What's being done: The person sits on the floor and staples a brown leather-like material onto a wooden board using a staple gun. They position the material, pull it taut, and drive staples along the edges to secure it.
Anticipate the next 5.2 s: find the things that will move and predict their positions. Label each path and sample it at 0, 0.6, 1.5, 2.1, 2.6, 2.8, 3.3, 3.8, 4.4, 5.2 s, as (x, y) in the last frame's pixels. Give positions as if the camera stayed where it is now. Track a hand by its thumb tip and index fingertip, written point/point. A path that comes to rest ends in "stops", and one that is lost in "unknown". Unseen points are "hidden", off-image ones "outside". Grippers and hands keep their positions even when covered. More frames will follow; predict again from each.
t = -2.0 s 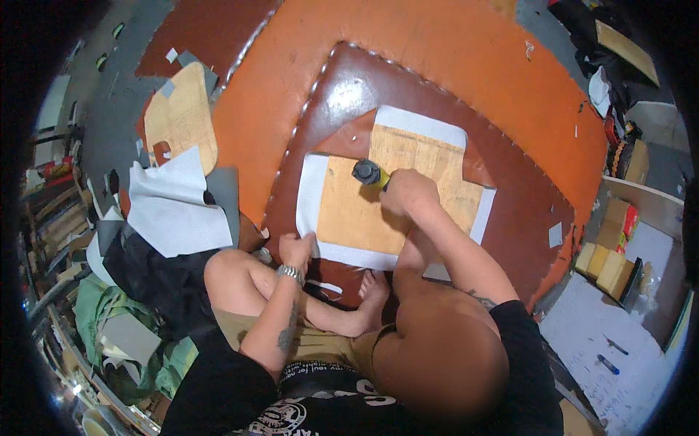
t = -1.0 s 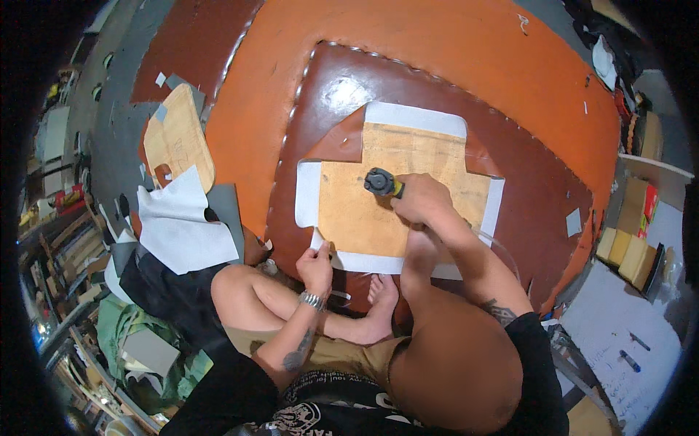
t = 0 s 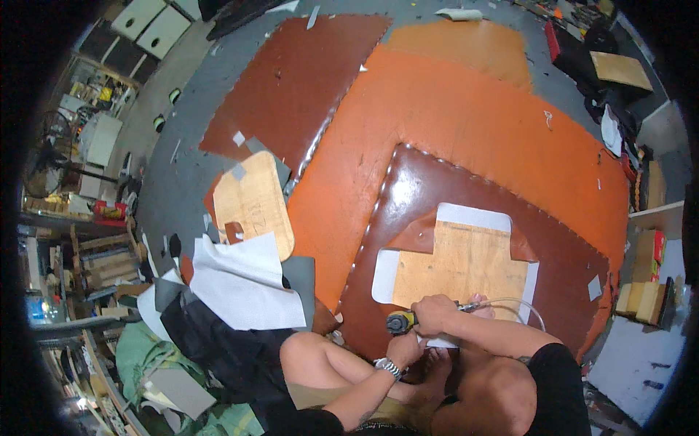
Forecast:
yellow and black pneumatic staple gun: (407, 320) (565, 283) (564, 298) (562, 293) (523, 351) (512, 352) (550, 320) (554, 315) stops
brown leather cover with white backing: (457, 272) (450, 277) (459, 281) (468, 281) (461, 280) (460, 280) (467, 279) (467, 279) (471, 276) (466, 270)
left hand: (426, 340)/(414, 332) (410, 336)/(388, 309) (503, 330)/(505, 317) (505, 313)/(504, 304) (501, 308)/(497, 301) (502, 308)/(498, 301) (509, 310)/(510, 306) (588, 420)/(601, 406) (528, 321)/(523, 316) (511, 295)/(507, 292)
right hand: (417, 331)/(422, 316) (556, 296)/(568, 279) (500, 338)/(497, 348) (547, 310)/(567, 293) (514, 363)/(522, 349) (502, 364)/(508, 355) (537, 328)/(549, 324) (526, 310)/(536, 305) (520, 301)/(524, 298) (511, 309)/(516, 307)

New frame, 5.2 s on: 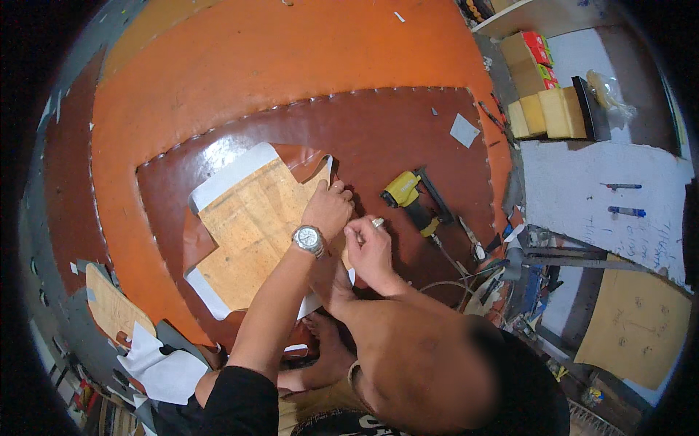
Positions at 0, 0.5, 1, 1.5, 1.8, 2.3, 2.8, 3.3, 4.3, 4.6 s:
yellow and black pneumatic staple gun: (416, 202) (416, 202) (413, 196) (401, 202) (379, 216) (413, 187) (413, 187) (413, 187) (393, 263) (393, 263)
left hand: (344, 211)/(340, 209) (352, 213)/(349, 212) (335, 229)/(338, 216) (328, 240)/(342, 217) (331, 241)/(343, 217) (354, 245)/(344, 237) (378, 232)/(368, 254) (364, 249)/(351, 259) (354, 249)/(341, 252) (365, 236)/(355, 252)
right hand: (347, 233)/(352, 227) (361, 223)/(364, 222) (401, 210)/(411, 193) (403, 218)/(402, 188) (388, 223)/(376, 206) (398, 210)/(418, 181) (384, 216)/(406, 186) (393, 215)/(417, 185) (400, 266)/(395, 252) (402, 269)/(398, 254)

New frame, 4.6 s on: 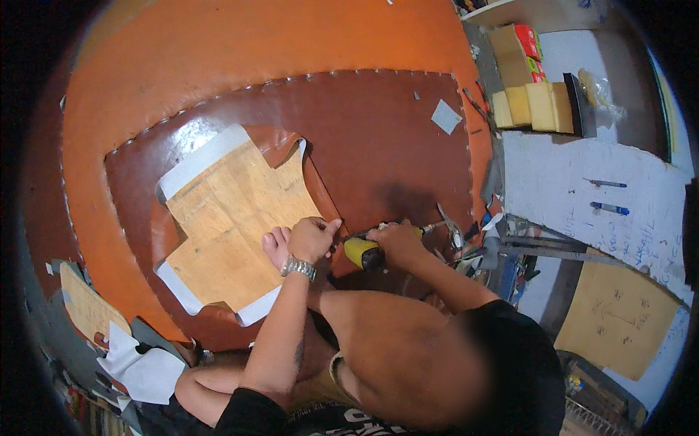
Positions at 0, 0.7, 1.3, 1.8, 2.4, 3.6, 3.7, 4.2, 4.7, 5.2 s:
yellow and black pneumatic staple gun: (369, 251) (363, 231) (375, 165) (383, 157) (383, 157) (334, 139) (326, 137) (368, 143) (374, 209) hidden
left hand: (340, 223)/(330, 239) (330, 226)/(324, 231) (300, 207)/(300, 208) (285, 181)/(290, 148) (277, 160)/(296, 132) (276, 175)/(284, 149) (276, 176)/(284, 148) (310, 169)/(306, 176) (179, 335)/(178, 332) (215, 385)/(220, 378)
right hand: (378, 257)/(373, 241) (374, 231)/(370, 224) (375, 179)/(376, 153) (302, 144)/(305, 137) (295, 151)/(295, 152) (347, 140)/(327, 130) (337, 137)/(320, 127) (376, 150)/(362, 132) (363, 227)/(372, 197) unknown

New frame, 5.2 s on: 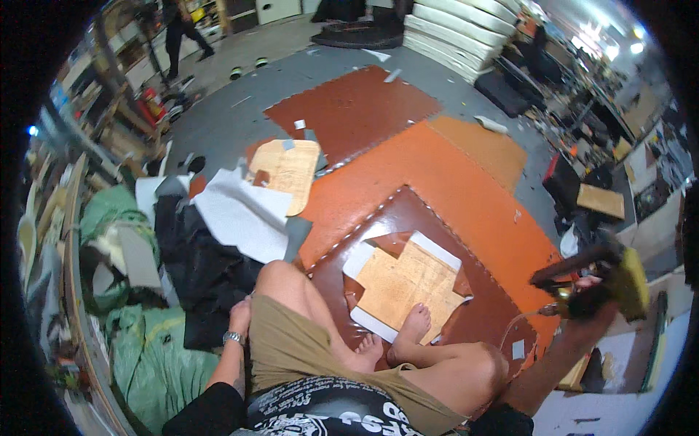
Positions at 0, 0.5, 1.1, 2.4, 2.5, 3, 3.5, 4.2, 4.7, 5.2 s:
yellow and black pneumatic staple gun: (595, 283) (575, 276) (555, 269) (399, 214) (367, 219) (398, 229) (432, 217) (414, 214) (388, 224) (328, 246)
black fabric sheet: (202, 272) (201, 270) (187, 245) stops
strip of metal staples: hidden hidden hidden (248, 267) (279, 246) (331, 275) (331, 185) (376, 172) hidden hidden
left hand: (250, 296)/(254, 303) (244, 295)/(246, 307) (246, 358)/(247, 358) (243, 262)/(256, 264) (278, 252)/(296, 258) (356, 302)/(362, 284) (337, 199)/(337, 181) (373, 208)/(366, 196) (383, 263)/(339, 145) (314, 189)/(318, 177)
right hand: (614, 291)/(605, 272) (605, 282)/(588, 263) (586, 272)/(573, 257) (459, 189)/(407, 179) (417, 188)/(363, 189) (446, 203)/(390, 196) (487, 204)/(437, 189) (469, 199)/(415, 188) (428, 190)/(377, 191) (318, 281)/(324, 269)

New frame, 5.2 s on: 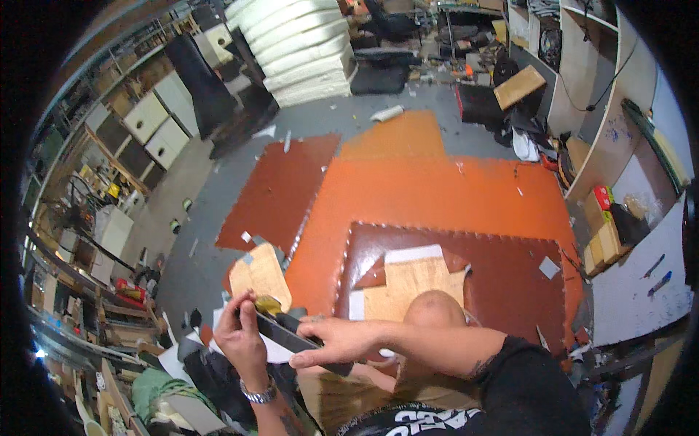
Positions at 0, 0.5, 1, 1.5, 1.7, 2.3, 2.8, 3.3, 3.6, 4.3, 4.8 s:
yellow and black pneumatic staple gun: (284, 330) (365, 306) (532, 215) (510, 273) (506, 287) (506, 287) (506, 287) (507, 287) (492, 271) (476, 265) (488, 273)
left hand: (248, 301)/(248, 290) (343, 261)/(342, 250) (320, 255)/(327, 248) (377, 283)/(378, 286) (427, 282)/(426, 269) (448, 285)/(457, 269) (450, 274)/(462, 266) (446, 286)/(456, 268) (447, 285)/(456, 269) (454, 279)/(451, 274) (464, 271)/(459, 284)
right hand: (291, 357)/(304, 344) (378, 315)/(368, 292) (524, 225)/(523, 224) (505, 281)/(515, 274) (475, 278)/(482, 269) (463, 273)/(462, 271) (458, 277)/(460, 278) (496, 298)/(514, 280) (498, 279)/(493, 266) (484, 268)/(478, 263) (491, 279)/(487, 271)

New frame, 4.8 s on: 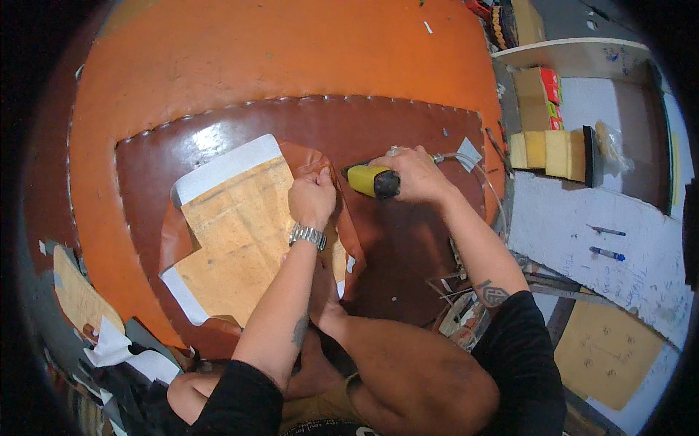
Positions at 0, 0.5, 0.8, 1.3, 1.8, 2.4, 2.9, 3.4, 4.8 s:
yellow and black pneumatic staple gun: (378, 179) (362, 182) (356, 172) (380, 204) (374, 210) (364, 191) (268, 218) (236, 238) (193, 223)
brown leather cover with white backing: (255, 231) (254, 231) (255, 230) (254, 235) (254, 234) (252, 236) (241, 254) (238, 260) (242, 254)
left hand: (328, 167)/(323, 187) (319, 172)/(313, 187) (319, 174)/(314, 187) (335, 196)/(324, 218) (328, 193)/(324, 202) (325, 195)/(322, 201) (168, 285)/(171, 290) (195, 284)/(197, 290) (212, 271)/(198, 268)
right hand: (383, 187)/(374, 170) (367, 186)/(365, 176) (365, 181)/(362, 166) (388, 210)/(379, 196) (380, 216)/(373, 204) (373, 200)/(370, 185) (278, 235)/(277, 213) (250, 249)/(249, 227) (205, 237)/(212, 218)

